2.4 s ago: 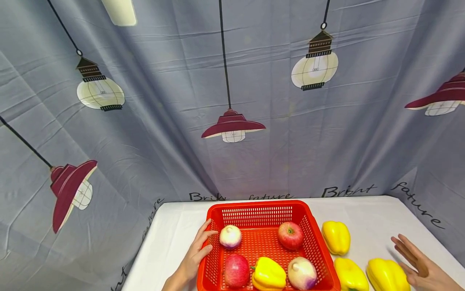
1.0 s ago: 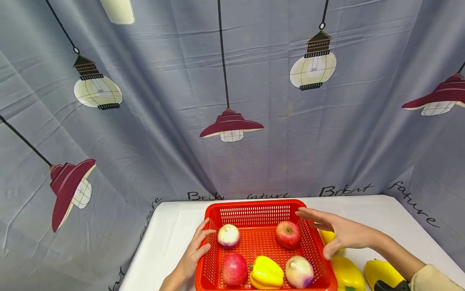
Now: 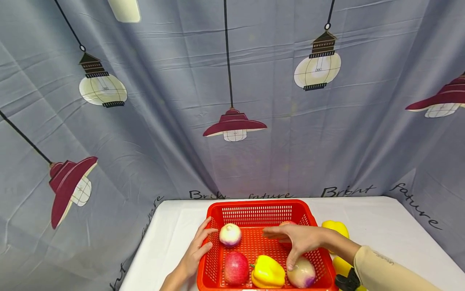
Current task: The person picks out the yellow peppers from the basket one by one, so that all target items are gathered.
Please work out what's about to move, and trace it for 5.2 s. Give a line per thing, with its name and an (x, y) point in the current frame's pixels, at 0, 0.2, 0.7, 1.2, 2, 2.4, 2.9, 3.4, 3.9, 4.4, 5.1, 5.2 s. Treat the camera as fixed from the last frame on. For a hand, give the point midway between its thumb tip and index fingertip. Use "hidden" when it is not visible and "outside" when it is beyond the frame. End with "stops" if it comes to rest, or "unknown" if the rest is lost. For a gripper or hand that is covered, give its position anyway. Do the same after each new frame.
yellow bell pepper with green stem: (268, 272) (268, 272) (268, 272) (268, 272) (270, 267) (270, 260) (271, 247) (282, 232) (300, 227) (327, 226) (361, 231) (366, 233)
right hand: (277, 249) (273, 255) (270, 264) (268, 268) (268, 269) (268, 260) (273, 246) (286, 228) (307, 222) (334, 221) (369, 225) (373, 227)

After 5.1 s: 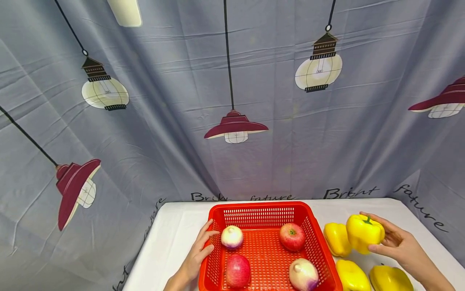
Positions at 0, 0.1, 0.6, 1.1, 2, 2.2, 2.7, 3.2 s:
yellow bell pepper with green stem: (364, 234) (369, 236) (380, 242) (377, 244) (368, 245) (367, 247) (366, 245) (365, 244)
right hand: (373, 228) (376, 230) (386, 234) (384, 237) (374, 237) (374, 239) (371, 236) (369, 235)

